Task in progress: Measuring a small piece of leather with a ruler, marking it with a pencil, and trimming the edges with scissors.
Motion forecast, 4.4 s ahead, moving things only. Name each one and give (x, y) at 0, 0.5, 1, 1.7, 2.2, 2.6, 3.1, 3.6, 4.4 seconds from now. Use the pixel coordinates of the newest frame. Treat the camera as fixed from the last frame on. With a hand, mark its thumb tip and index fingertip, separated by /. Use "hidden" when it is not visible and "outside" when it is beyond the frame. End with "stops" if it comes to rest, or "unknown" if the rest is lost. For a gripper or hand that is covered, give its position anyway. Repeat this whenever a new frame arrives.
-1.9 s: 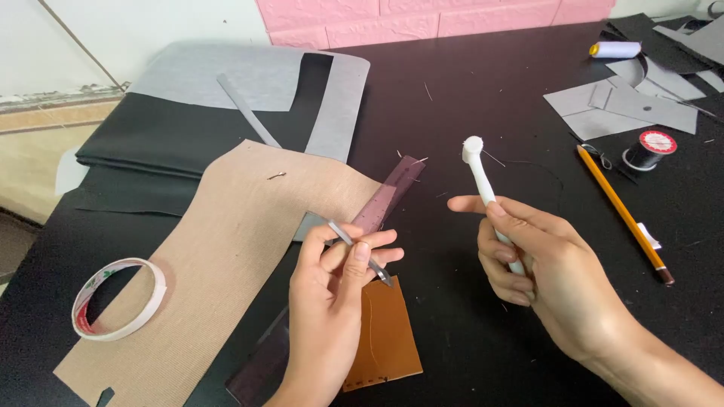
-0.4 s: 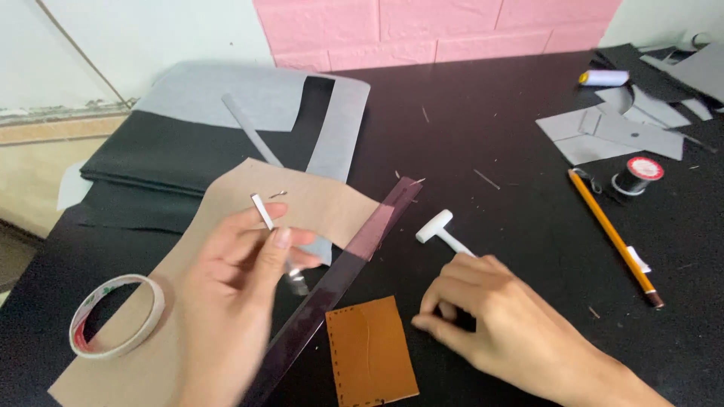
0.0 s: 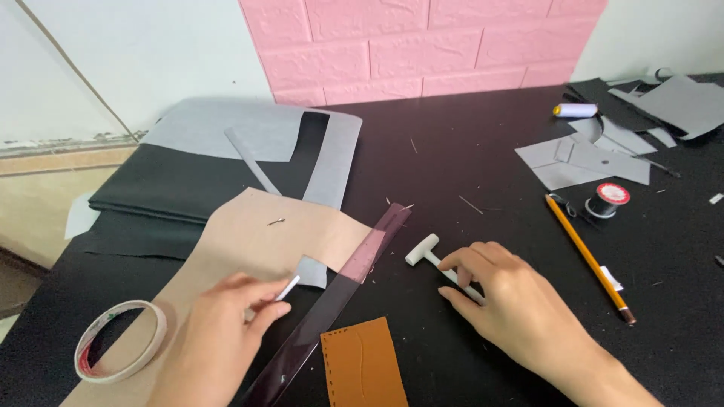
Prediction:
metal pronged stitching chisel: (277, 298) (267, 321) stops
translucent purple ruler: (325, 310) (325, 310) (327, 313) (342, 304) (327, 317) (331, 306) (330, 306) (329, 301) (275, 269)
yellow pencil: (589, 258) (589, 258) (586, 248) (580, 243) (492, 336) (480, 349) (483, 350) (487, 349) (506, 348)
small brown stitched leather piece: (363, 369) (363, 369) (363, 369) (363, 369) (363, 369) (378, 385) (385, 393) (388, 367) (387, 375)
left hand: (283, 308)/(292, 288) (321, 343)/(297, 312) (316, 339)/(297, 327) (351, 326)/(336, 290) (334, 342)/(321, 327) (336, 314)/(319, 299) (341, 310)/(307, 319) (334, 317)/(301, 307) (284, 262)/(277, 292)
right hand: (447, 295)/(444, 273) (477, 253)/(472, 242) (563, 231)/(565, 239) (544, 214)/(527, 207) (410, 342)/(405, 320) outside/(385, 318) (399, 353)/(411, 358) (407, 357)/(407, 340) (416, 377)/(444, 368)

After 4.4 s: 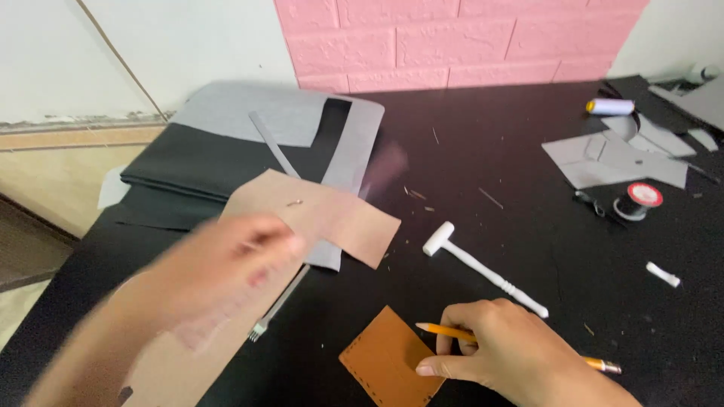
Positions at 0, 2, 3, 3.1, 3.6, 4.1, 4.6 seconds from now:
translucent purple ruler: (290, 249) (371, 329) (388, 332) (389, 332) (384, 328) (389, 332) (391, 330)
yellow pencil: (517, 346) (489, 302) (495, 335) (495, 335) (503, 328) (485, 347) (477, 346)
small brown stitched leather piece: (394, 362) (369, 345) stops
left hand: (298, 244)/(290, 273) outside/(351, 361) (386, 385)/(384, 312) (385, 384)/(382, 307) (383, 401)/(375, 310) outside outside
right hand: (423, 368)/(452, 362) (450, 274)/(421, 283) (410, 363)/(407, 315) (410, 363)/(407, 315) (422, 341)/(424, 310) (437, 311)/(422, 274) (428, 304)/(414, 298)

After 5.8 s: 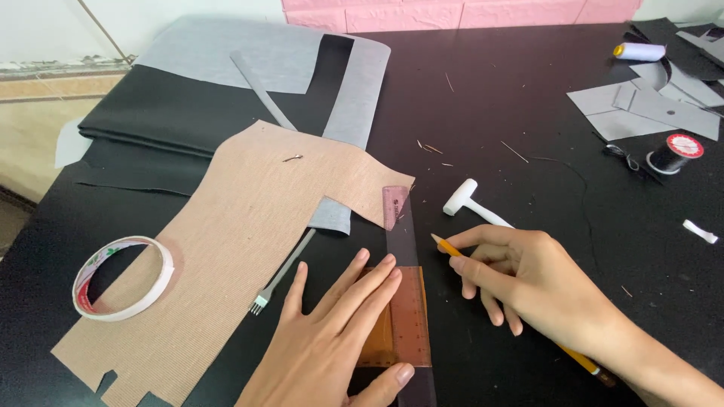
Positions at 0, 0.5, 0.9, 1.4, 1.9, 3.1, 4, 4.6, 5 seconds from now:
yellow pencil: (523, 310) (522, 309) (518, 307) (560, 169) (546, 238) (536, 232) (536, 231) (541, 228) (517, 241)
right hand: (455, 262)/(438, 262) (453, 264)/(438, 263) (459, 251)/(440, 226) (495, 214)/(453, 230) (453, 250)/(433, 247) (449, 257)/(432, 264) (446, 257)/(432, 264) (449, 253)/(438, 266) (435, 288)/(433, 309)

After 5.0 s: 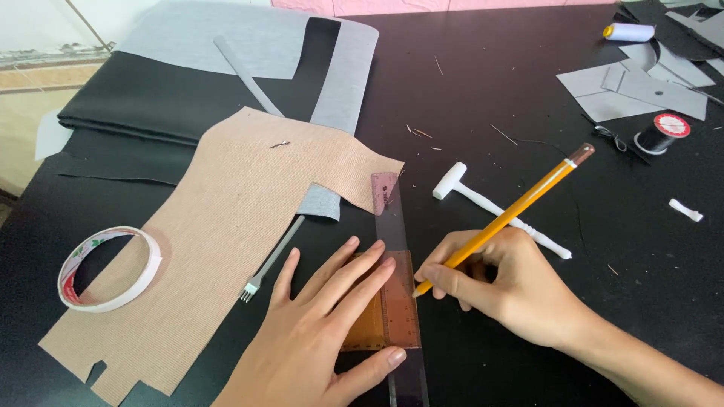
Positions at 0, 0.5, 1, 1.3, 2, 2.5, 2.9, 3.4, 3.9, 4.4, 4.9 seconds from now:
yellow pencil: (505, 220) (497, 225) (494, 223) (496, 217) (493, 222) (487, 224) (489, 218) (486, 223) (483, 223) (486, 218) (494, 201)
right hand: (424, 270)/(423, 290) (423, 279)/(423, 300) (424, 278)/(425, 301) (427, 272)/(422, 288) (426, 276)/(425, 295) (421, 283)/(421, 301) (426, 273)/(419, 286) (423, 281)/(417, 298) (422, 283)/(417, 298) (423, 275)/(414, 287) (426, 251)/(421, 269)

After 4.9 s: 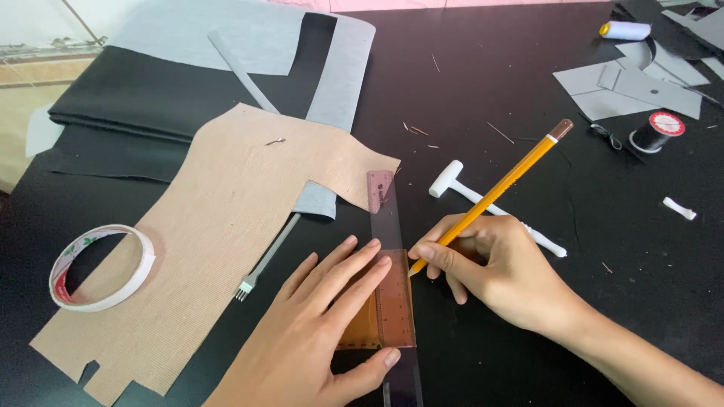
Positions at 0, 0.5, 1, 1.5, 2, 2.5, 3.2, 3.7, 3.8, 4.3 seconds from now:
yellow pencil: (490, 198) (481, 170) (486, 191) (470, 184) (469, 209) (471, 183) (475, 210) (478, 307) (462, 258) (462, 258)
small brown stitched leather piece: (374, 300) (374, 300) (374, 300) (374, 300) (374, 300) (374, 300) (374, 300) (367, 305) (363, 309) (301, 188)
left hand: (396, 351)/(392, 259) (394, 353)/(391, 260) (397, 351)/(391, 260) (396, 351)/(391, 258) (394, 350)/(390, 258) (395, 348)/(393, 258) (396, 345)/(391, 258) (360, 321)/(349, 223) (346, 299)/(343, 219) (265, 183)/(266, 171)
right hand: (422, 249)/(417, 266) (417, 230)/(413, 239) (410, 255)/(417, 273) (410, 249)/(410, 266) (408, 265)/(414, 287) (419, 242)/(410, 258) (428, 266)/(418, 288) (466, 256)/(419, 242) (438, 273)/(408, 248) (401, 251)/(382, 221)

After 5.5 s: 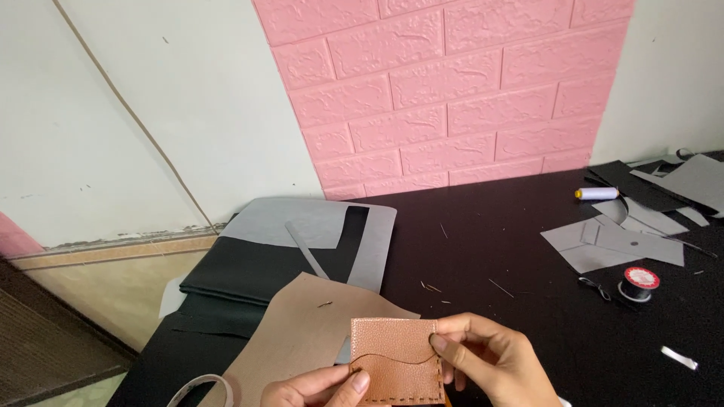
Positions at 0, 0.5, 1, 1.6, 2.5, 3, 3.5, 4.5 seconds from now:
small brown stitched leather piece: (396, 362) (392, 366) (386, 361) (383, 361) (341, 400) (294, 371) (328, 363) (439, 338)
scissors with amber handles: hidden hidden hidden hidden hidden outside outside (721, 328)
left hand: (371, 380)/(364, 366) (353, 374)/(361, 368) (367, 385)/(364, 370) (362, 386)/(365, 373) (350, 371)/(348, 382) (359, 355)/(351, 352) (384, 351)/(380, 347) (452, 309)/(450, 311)
right hand: (438, 343)/(423, 336) (435, 348)/(436, 362) (433, 350)/(434, 362) (420, 364)/(432, 374) unknown

